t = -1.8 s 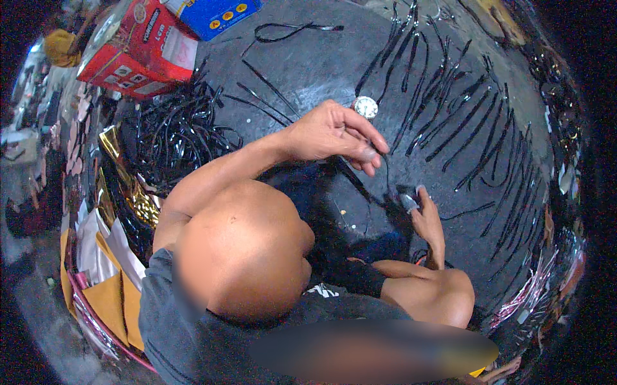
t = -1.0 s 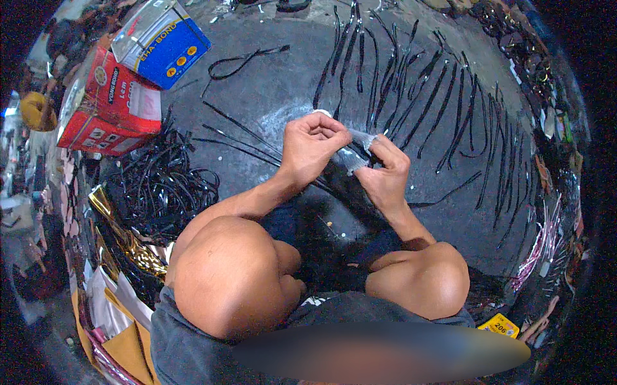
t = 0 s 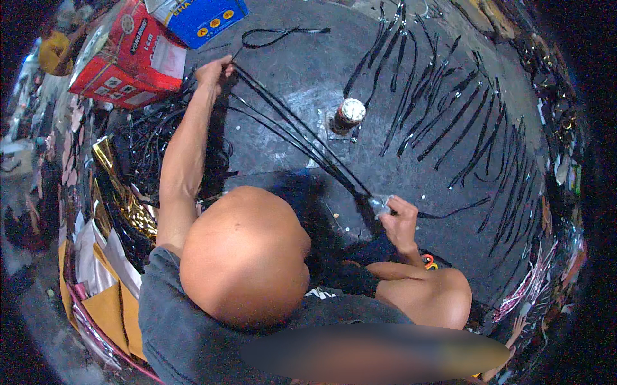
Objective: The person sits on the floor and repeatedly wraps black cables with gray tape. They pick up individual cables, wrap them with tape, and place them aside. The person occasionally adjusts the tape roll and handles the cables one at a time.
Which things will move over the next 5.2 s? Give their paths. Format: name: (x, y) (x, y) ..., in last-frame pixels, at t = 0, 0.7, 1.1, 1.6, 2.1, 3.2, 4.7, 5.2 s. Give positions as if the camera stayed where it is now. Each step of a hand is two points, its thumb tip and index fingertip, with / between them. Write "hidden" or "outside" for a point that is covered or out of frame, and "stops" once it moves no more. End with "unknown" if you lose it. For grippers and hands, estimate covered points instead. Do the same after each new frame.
glossy black strip: (277, 35) (295, 27) (474, 116) (370, 139) (403, 148) (393, 138) (302, 121) hidden
glossy black strip: (455, 211) (455, 211) (455, 211) (455, 211) (455, 211) (455, 211) (455, 211) (406, 161)
left hand: (229, 55)/(230, 59) (290, 20)/(284, 12) (464, 141)/(471, 131) (351, 91)/(358, 93) (398, 138)/(406, 124) (381, 129)/(382, 121) (364, 177)/(367, 165) (387, 140)/(387, 130)
right hand: (380, 210)/(382, 203) (415, 178)/(418, 162) (466, 142)/(435, 123) (412, 187)/(414, 171) (371, 164)/(397, 129) (388, 149)/(398, 145) (406, 204)/(419, 190) (388, 153)/(410, 124)

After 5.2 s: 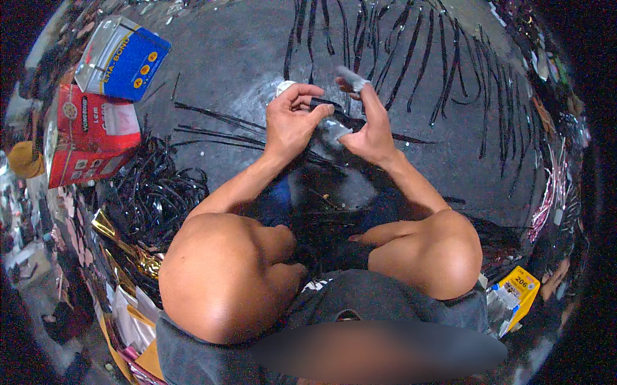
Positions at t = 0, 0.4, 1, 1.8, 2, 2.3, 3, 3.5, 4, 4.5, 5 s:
glossy black strip: (349, 121) (342, 121) (339, 128) (272, 137) (269, 135) hidden hidden hidden hidden hidden hidden
glossy black strip: (289, 46) (289, 46) (289, 46) (289, 46) (289, 46) (294, 30) (285, 35) (284, 37) (262, 22) (312, 49) (384, 104)
left hand: (331, 106)/(327, 97) (319, 108)/(313, 97) (304, 112)/(305, 108) (222, 84)/(207, 78) (288, 74)/(281, 63) (288, 70)/(288, 66) (242, 55)/(240, 48) (269, 68)/(258, 63) (235, 26)/(235, 25) (526, 51)/(517, 25) (374, 86)/(367, 79)
right hand: (337, 118)/(345, 80) (326, 123)/(329, 103) (330, 135)/(333, 124) (362, 187)/(358, 176) (359, 178)/(357, 164) (364, 167)/(362, 149) (339, 107)/(335, 87) (355, 116)/(354, 105) (358, 115)/(357, 102) (491, 93)/(506, 68) (371, 113)/(380, 95)

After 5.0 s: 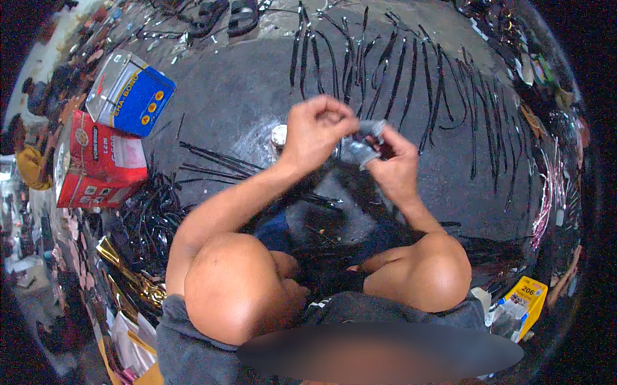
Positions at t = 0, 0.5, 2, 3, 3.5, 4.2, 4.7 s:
small jar with white lid: (280, 138) (280, 138) (280, 138) (321, 118) (267, 132) (280, 138) (280, 138)
glossy black strip: (366, 141) (324, 186) (266, 178) hidden hidden hidden hidden
glossy black strip: (335, 77) (335, 77) (335, 77) (335, 77) (335, 77) (335, 77) (333, 90)
left hand: (354, 126)/(348, 120) (313, 177)/(310, 174) (189, 151)/(177, 158) (323, 135)/(315, 114) (285, 142)/(267, 125) (320, 178)/(328, 164) (336, 157)/(344, 151)
right hand: (353, 151)/(360, 134) (328, 197)/(327, 181) (351, 225)/(347, 212) (376, 183)/(378, 177) (371, 180)/(372, 172) (376, 181)/(380, 174) (379, 175)/(378, 166)

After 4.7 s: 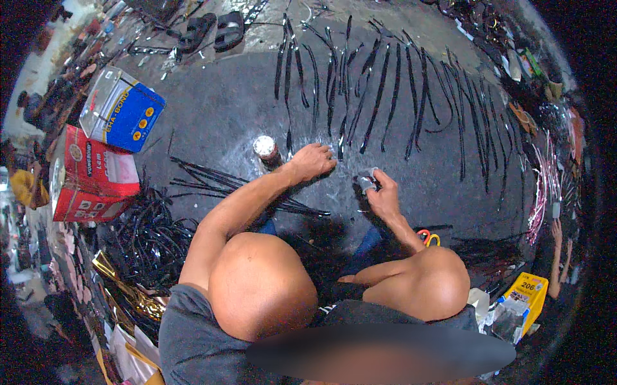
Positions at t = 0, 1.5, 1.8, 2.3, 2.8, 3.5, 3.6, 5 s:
glossy black strip: (316, 101) (280, 181) (230, 176) (240, 196) hidden hidden hidden hidden
glossy black strip: (287, 96) (287, 96) (287, 96) (287, 96) (287, 96) (295, 112) (299, 119) (265, 163)
left hand: (324, 168)/(332, 161) (283, 167)/(283, 165) (199, 138)/(203, 137) (166, 161)/(166, 166) (307, 174)/(305, 169) (313, 184)/(314, 178) (316, 188)/(318, 181) (215, 133)/(216, 131)
right hand: (367, 183)/(366, 174) (310, 191)/(313, 180) (322, 201)/(321, 190) (348, 220)/(347, 210) (349, 206)/(346, 196) (345, 200)/(344, 175) (342, 201)/(342, 172) (323, 197)/(323, 187)

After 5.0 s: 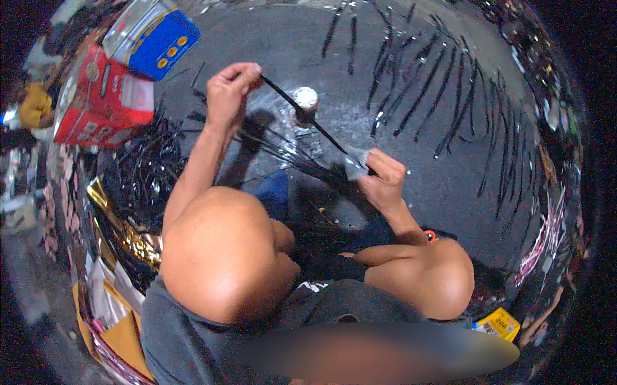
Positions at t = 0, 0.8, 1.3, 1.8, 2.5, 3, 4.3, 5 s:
glossy black strip: (331, 34) (331, 34) (331, 34) (338, 22) (482, 79) (364, 150) (269, 151) hidden
left hand: (256, 71)/(258, 70) (272, 61)/(272, 47) (327, 51)/(332, 46) (332, 57)/(334, 54) unknown
right hand: (352, 168)/(355, 157) (358, 209)/(359, 199) (391, 191)/(394, 181) (393, 204)/(394, 195) (518, 96)/(514, 59) (365, 160)/(372, 147) (346, 210)/(349, 201) (373, 191)/(376, 178)

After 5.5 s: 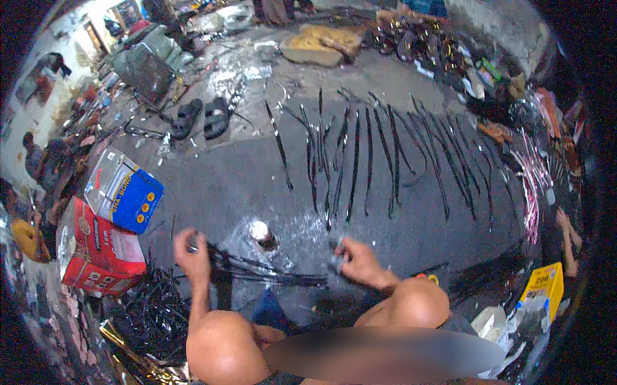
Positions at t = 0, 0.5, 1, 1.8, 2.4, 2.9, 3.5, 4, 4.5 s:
right hand: (343, 259)/(340, 242) (534, 260)/(562, 205) (523, 274)/(552, 229) (511, 275)/(532, 237) (508, 277)/(523, 245) (521, 281)/(536, 249) (525, 300)/(541, 270) (524, 272)/(532, 241) (388, 205)/(408, 181)

